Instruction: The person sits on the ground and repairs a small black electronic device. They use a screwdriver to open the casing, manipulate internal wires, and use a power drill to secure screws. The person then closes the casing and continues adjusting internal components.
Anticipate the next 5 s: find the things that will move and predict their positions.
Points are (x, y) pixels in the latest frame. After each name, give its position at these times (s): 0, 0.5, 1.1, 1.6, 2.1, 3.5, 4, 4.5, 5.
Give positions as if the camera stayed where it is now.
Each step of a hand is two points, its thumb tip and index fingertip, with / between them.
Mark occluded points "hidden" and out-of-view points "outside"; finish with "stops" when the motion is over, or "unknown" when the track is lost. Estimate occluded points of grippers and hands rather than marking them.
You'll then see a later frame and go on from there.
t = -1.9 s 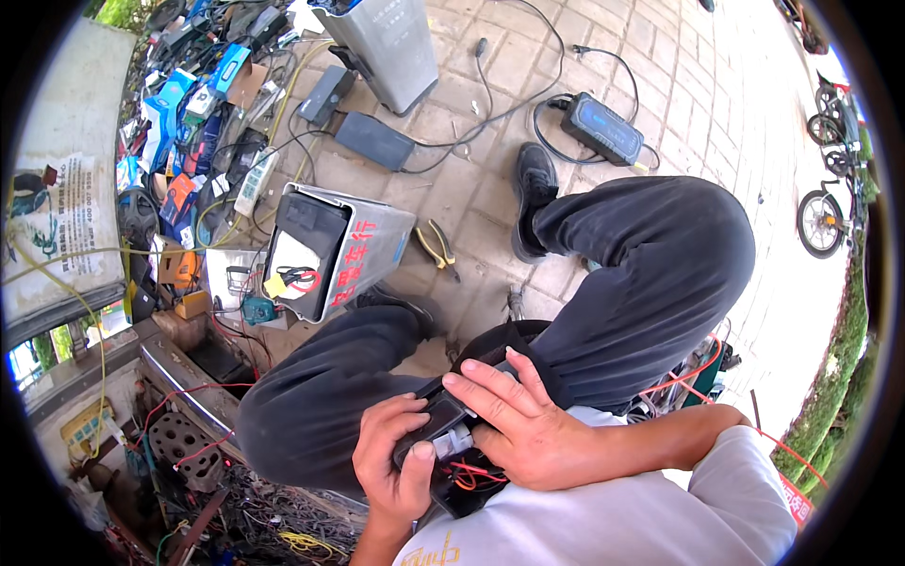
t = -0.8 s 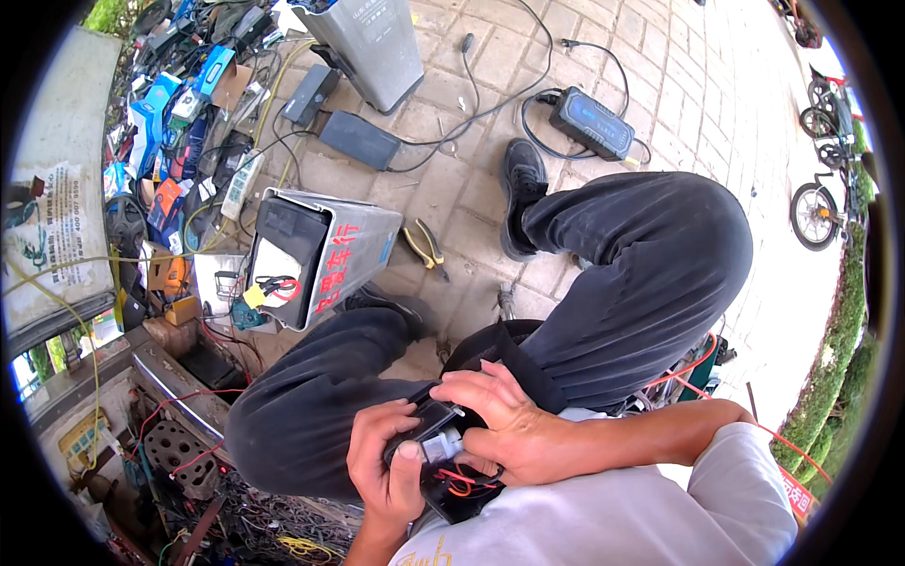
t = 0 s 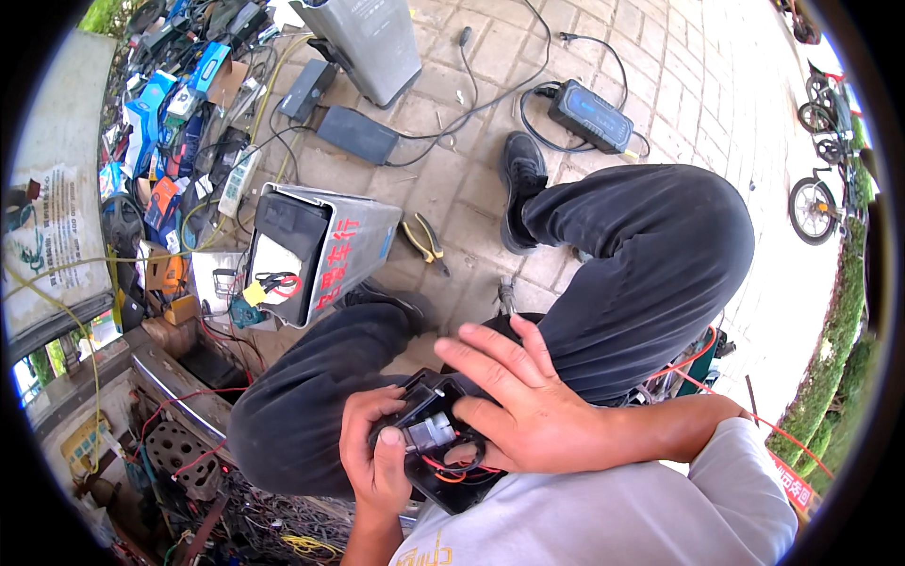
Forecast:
silver lock cylinder with wire lead: (428, 433) (437, 426) (435, 422) (430, 410) (439, 410) (438, 407) (445, 416) (447, 414) (453, 419)
left hand: (396, 429)/(399, 407) (413, 424)/(411, 402) (403, 406)/(412, 393) (396, 388)/(408, 379) (405, 391)/(416, 380) (413, 398)/(411, 375) (441, 427)/(413, 378) (451, 446)/(415, 382) (451, 449)/(423, 388)
right hand: (466, 447)/(480, 419) (453, 445)/(474, 412) (452, 441)/(470, 413) (444, 429)/(462, 393) (447, 434)/(447, 400) (451, 426)/(444, 397) (464, 435)/(461, 408) (473, 427)/(474, 400) (489, 434)/(481, 402)

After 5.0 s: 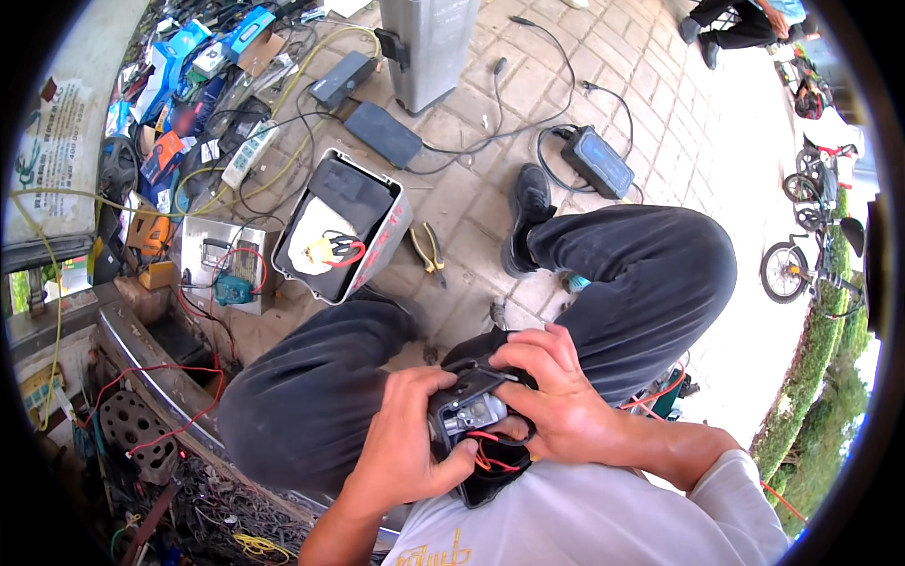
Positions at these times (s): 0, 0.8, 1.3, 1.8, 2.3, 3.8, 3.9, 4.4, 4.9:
silver lock cylinder with wire lead: (474, 413) (473, 409) (477, 409) (480, 412) (474, 414) (453, 413) (457, 408) (461, 415) (459, 416)
left hand: (469, 443)/(450, 379) (443, 440)/(448, 389) (448, 444)/(454, 393) (447, 450)/(452, 398) (447, 458)/(451, 398) (444, 435)/(445, 381) (452, 431)/(451, 376) (463, 433)/(457, 384) (462, 427)/(460, 383)
right hand: (503, 430)/(502, 397) (508, 400)/(516, 381) (508, 401)/(529, 390) (515, 405)/(531, 406) (510, 400)/(523, 400) (494, 420)/(515, 414) (493, 415)/(512, 408) (500, 417)/(507, 406) (501, 435)/(511, 417)

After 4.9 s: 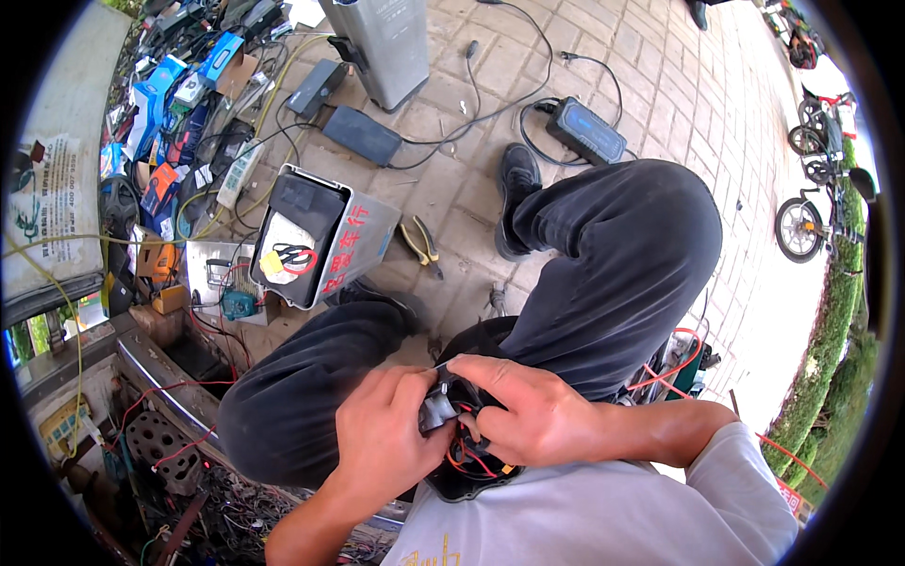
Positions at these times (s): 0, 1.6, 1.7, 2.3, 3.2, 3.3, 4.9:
black plastic casing with red wires: (465, 430) (474, 442) (474, 443) (476, 438) (474, 417) (476, 423) (507, 429)
silver lock cylinder with wire lead: (437, 410) (455, 415) (455, 416) (459, 414) (452, 393) (455, 400) (536, 405)
left hand: (445, 421)/(435, 377) (420, 432)/(456, 389) (421, 431)/(457, 389) (443, 436)/(457, 390) (418, 431)/(429, 372) (419, 436)/(430, 377) (493, 458)/(493, 403)
right hand: (482, 428)/(488, 410) (485, 420)/(480, 404) (488, 421)/(478, 405) (486, 418)/(481, 404) (510, 421)/(500, 389) (518, 418)/(505, 393) (533, 431)/(557, 400)

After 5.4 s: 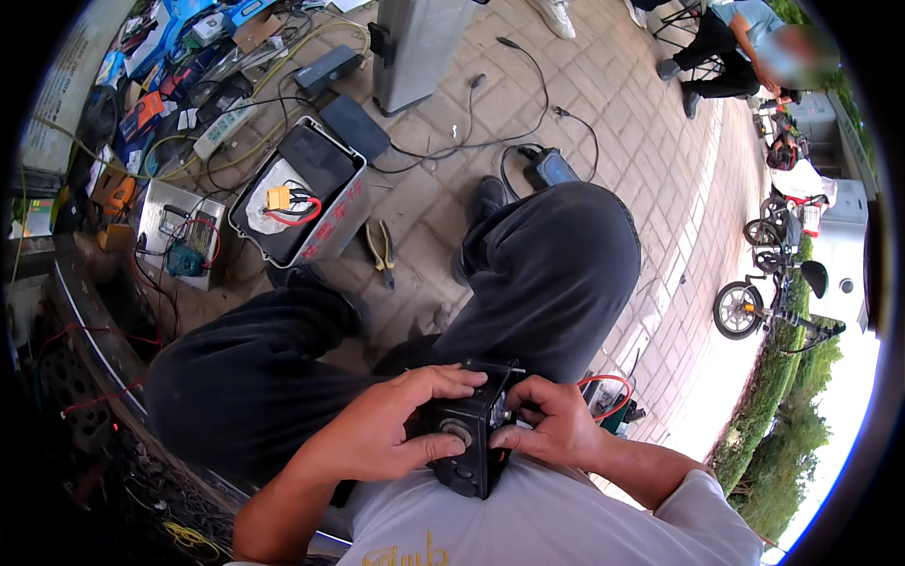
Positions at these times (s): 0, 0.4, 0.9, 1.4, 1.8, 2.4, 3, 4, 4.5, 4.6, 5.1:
black plastic casing with red wires: (471, 427) (467, 425) (469, 427) (463, 407) (421, 400) (432, 426) (418, 415) (411, 402) (404, 402) (403, 403) (420, 395)
silver lock cylinder with wire lead: (496, 413) (488, 405) (490, 410) (520, 387) (547, 310) (572, 319) (507, 316) (508, 324) (527, 333) stops
left hand: (458, 450)/(466, 395) (452, 446)/(458, 389) (450, 445)/(454, 395) (418, 386)/(417, 352) (377, 361)/(381, 328) (387, 385)/(413, 345) (393, 383)/(418, 357) (436, 420)/(425, 410) (433, 413)/(422, 412) (441, 415)/(431, 410) (501, 452)/(499, 409)
right hand: (487, 439)/(506, 410) (470, 425)/(493, 396) (480, 426)/(499, 403) (524, 441)/(526, 427) (526, 382)/(541, 332) (535, 394)/(564, 366) (500, 371)/(508, 361) (482, 378)/(492, 361) (529, 362)/(529, 362) (520, 348)/(519, 349) (549, 278)/(518, 281)

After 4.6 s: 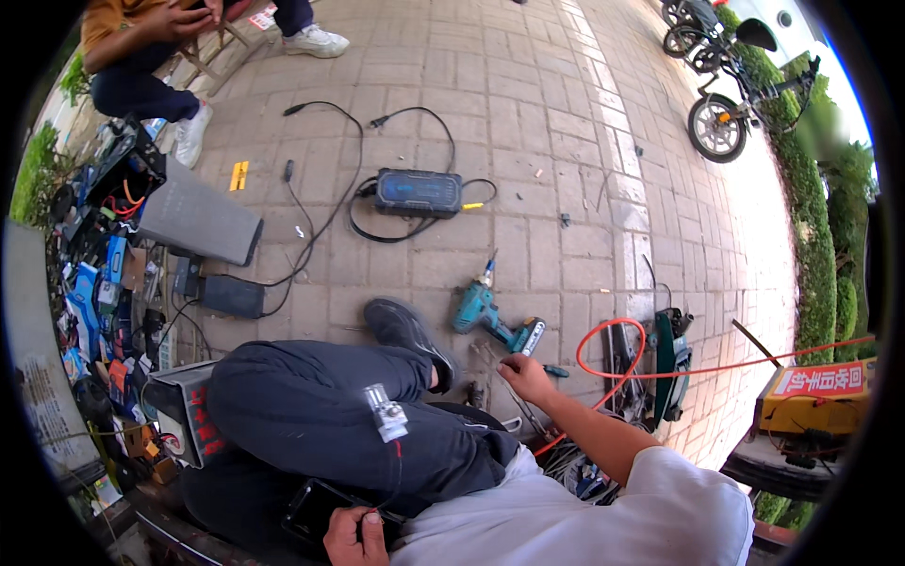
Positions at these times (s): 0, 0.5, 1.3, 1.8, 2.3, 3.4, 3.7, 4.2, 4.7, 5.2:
black plastic casing with red wires: (332, 519) (354, 503) (353, 508) (331, 519) (317, 503) (322, 498) stops
yellow and black pliers: (317, 372) (317, 372) hidden hidden hidden (425, 498) (417, 499) (425, 488) (430, 487) (449, 492)
left hand: (371, 517)/(369, 512) (428, 538)/(398, 504) (387, 542)/(399, 527) (365, 544)/(351, 509) (348, 526)/(340, 511) (355, 514)/(332, 497) (354, 512)/(328, 492) (354, 509)/(331, 492) (359, 510)/(352, 506) (358, 504)/(351, 496)
right hand: (498, 367)/(502, 364) (424, 323)/(414, 337) (308, 343)/(324, 319) (319, 380)/(306, 358) (346, 308)/(346, 288) (456, 534)/(433, 504) (443, 536)/(427, 510) (428, 518)/(440, 501) (424, 514)/(439, 498) (459, 526)/(472, 495)

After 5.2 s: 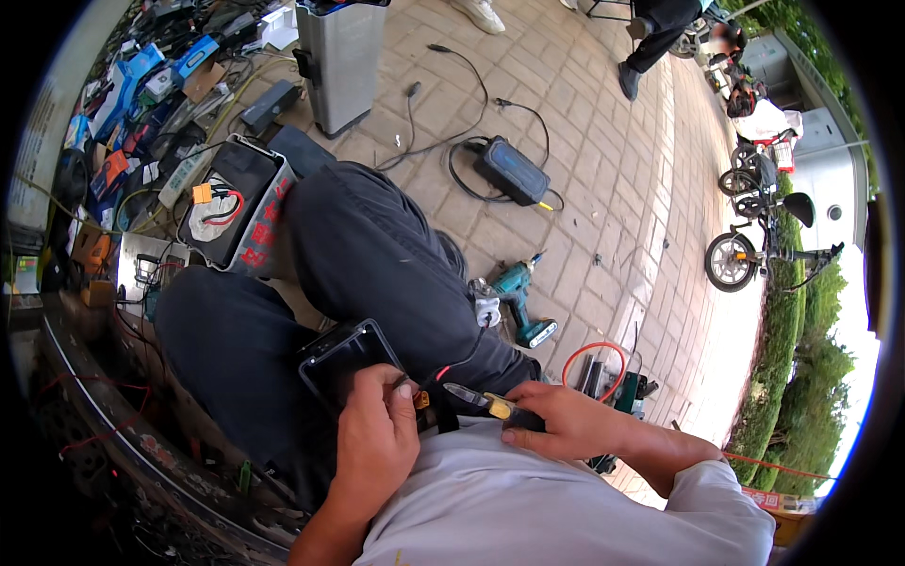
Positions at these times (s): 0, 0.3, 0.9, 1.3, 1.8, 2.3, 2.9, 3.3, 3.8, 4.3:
silver lock cylinder with wire lead: (485, 303) (485, 303) (485, 303) (485, 303) (485, 303) (510, 289) (468, 281) (488, 248) hidden hidden
yellow and black pliers: (496, 408) (487, 409) (474, 408) (471, 407) (475, 405) (571, 271) (548, 300) hidden hidden hidden
left hand: (406, 390)/(398, 380) (420, 399)/(407, 383) (417, 396)/(413, 383) (416, 397)/(412, 386) (419, 395)/(410, 378) (407, 403)/(404, 375) (285, 390)/(270, 345) (221, 356)/(196, 324) (217, 341)/(195, 319) (200, 340)/(166, 308)
right hand: (506, 441)/(510, 420) (500, 439)/(509, 423) (486, 445)/(482, 427) (479, 445)/(478, 416) (474, 438)/(475, 415) (557, 294)/(557, 302) (466, 297)/(470, 275) (478, 264)/(493, 257) (285, 97)/(318, 63) (396, 202)/(390, 175)

